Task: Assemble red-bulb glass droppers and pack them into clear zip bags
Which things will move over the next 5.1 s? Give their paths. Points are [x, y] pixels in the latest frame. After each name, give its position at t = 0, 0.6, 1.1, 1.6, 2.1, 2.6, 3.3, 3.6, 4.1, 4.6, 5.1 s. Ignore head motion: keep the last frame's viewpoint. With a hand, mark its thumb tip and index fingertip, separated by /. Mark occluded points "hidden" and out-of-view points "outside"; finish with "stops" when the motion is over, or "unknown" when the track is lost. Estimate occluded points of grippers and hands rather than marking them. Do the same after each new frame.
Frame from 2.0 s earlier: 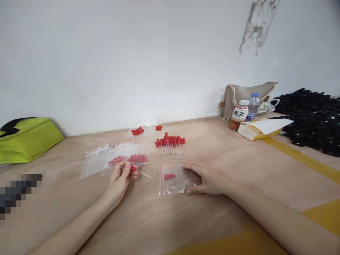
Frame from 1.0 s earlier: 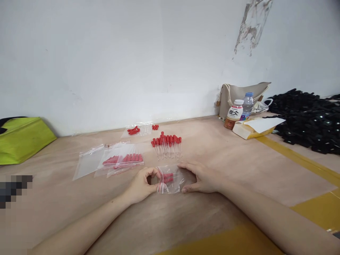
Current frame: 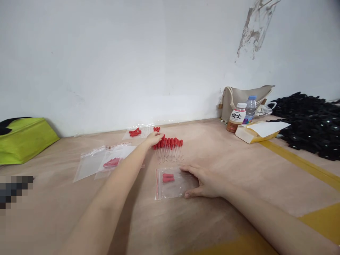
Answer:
red-bulb glass dropper: [163, 142] [135, 169] [139, 176] [139, 176] [155, 188] [169, 185] [173, 182] stops
red-bulb glass dropper: hidden hidden hidden hidden hidden hidden hidden hidden [159, 144] [130, 175] [145, 181]
left hand: [167, 136]/[163, 138] [128, 156]/[128, 155] [128, 167]/[130, 166] [129, 168]/[132, 167] [153, 189]/[153, 188] [161, 186]/[159, 182] [156, 183]/[155, 181] [161, 140]/[160, 139] [164, 135]/[161, 137] [118, 164]/[116, 166] [136, 178]/[134, 178]

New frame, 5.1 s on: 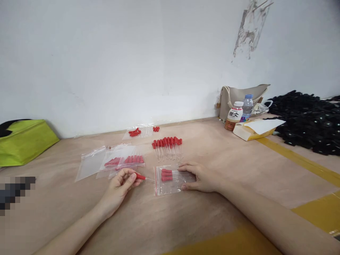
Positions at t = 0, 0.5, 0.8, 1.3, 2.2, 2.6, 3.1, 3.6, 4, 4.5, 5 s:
red-bulb glass dropper: [146, 178] [166, 185] [171, 185] [175, 183] [175, 183] [175, 183] [175, 183] [175, 183] [175, 183] hidden hidden
red-bulb glass dropper: hidden hidden hidden hidden [131, 155] [132, 181] [133, 178] [136, 180] [155, 191] [166, 188] [171, 190]
left hand: [137, 175]/[135, 176] [158, 190]/[157, 184] [162, 187]/[158, 183] [159, 154]/[157, 155] [119, 151]/[119, 148] [120, 178]/[123, 174] [121, 177]/[123, 172] [124, 178]/[126, 174] [140, 196]/[144, 188] [158, 189]/[157, 186] [166, 193]/[159, 194]

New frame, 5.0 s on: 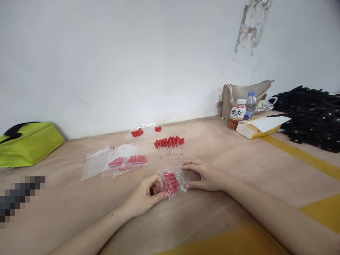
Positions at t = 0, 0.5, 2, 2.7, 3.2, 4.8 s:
clear zip bag: [177, 180] [178, 180] [188, 142] [190, 139] stops
clear zip bag: [97, 163] [97, 163] hidden [164, 189] [167, 186] [174, 182]
red-bulb glass dropper: hidden hidden hidden hidden [183, 142] [179, 181]
left hand: [168, 192]/[162, 192] [173, 194]/[169, 199] unknown
right hand: [189, 189]/[181, 168] [189, 190]/[181, 171] [201, 147]/[197, 149] [191, 148]/[189, 148] [179, 142]/[182, 136] [187, 181]/[192, 176]

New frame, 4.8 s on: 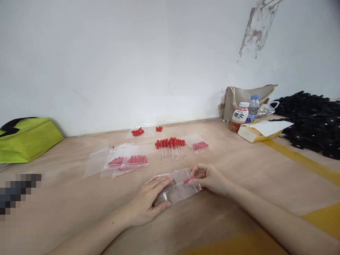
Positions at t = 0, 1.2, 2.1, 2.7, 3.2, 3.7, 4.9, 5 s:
red-bulb glass dropper: hidden hidden [197, 171] [184, 182] [178, 185] [178, 185] hidden hidden
left hand: [169, 205]/[174, 180] [164, 200]/[174, 190] [164, 200]/[172, 183] [164, 200]/[170, 181] [165, 200]/[167, 191] [165, 200]/[172, 187] [165, 200]/[171, 179] [165, 200]/[171, 179]

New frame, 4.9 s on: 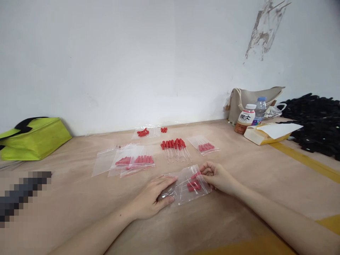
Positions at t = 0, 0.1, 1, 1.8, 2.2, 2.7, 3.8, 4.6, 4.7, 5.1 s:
red-bulb glass dropper: hidden hidden [187, 149] [211, 160] [209, 165] [189, 177] hidden hidden hidden hidden
red-bulb glass dropper: hidden hidden hidden hidden hidden hidden [184, 147] [205, 163] [201, 166] [185, 177]
right hand: [196, 177]/[200, 173] [196, 177]/[196, 180] [183, 146]/[183, 143] [210, 155]/[216, 149] [209, 159]/[213, 155] [198, 172]/[199, 167] [180, 137]/[181, 138] [212, 153]/[215, 158] [208, 157]/[212, 161] [195, 172]/[196, 170]

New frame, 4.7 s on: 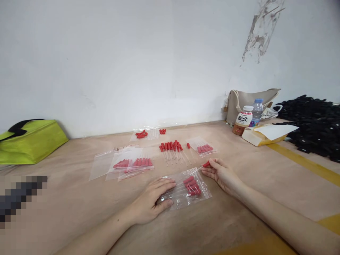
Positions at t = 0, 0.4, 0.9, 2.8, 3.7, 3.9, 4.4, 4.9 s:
clear zip bag: [185, 188] [186, 187] [186, 188] [199, 147] stops
clear zip bag: [101, 166] [101, 166] [101, 166] [89, 142] [168, 210] [168, 204] [173, 193] [175, 189]
red-bulb glass dropper: [200, 169] [184, 180] [183, 178] hidden hidden hidden hidden hidden
red-bulb glass dropper: [191, 152] [191, 152] [191, 152] [191, 152] [189, 145] [196, 156] [198, 169] [188, 177]
left hand: [172, 203]/[178, 184] [172, 202]/[177, 182] [171, 202]/[178, 183] [95, 147]/[89, 151] [159, 233]/[171, 207] [156, 230]/[168, 205] [164, 207]/[174, 194] [167, 207]/[173, 185]
right hand: [207, 159]/[211, 163] [194, 175]/[195, 173] [188, 172]/[194, 174] [209, 148]/[218, 143] [191, 147]/[191, 135] [194, 152]/[196, 140] [196, 165]/[200, 152] [194, 168]/[195, 166]

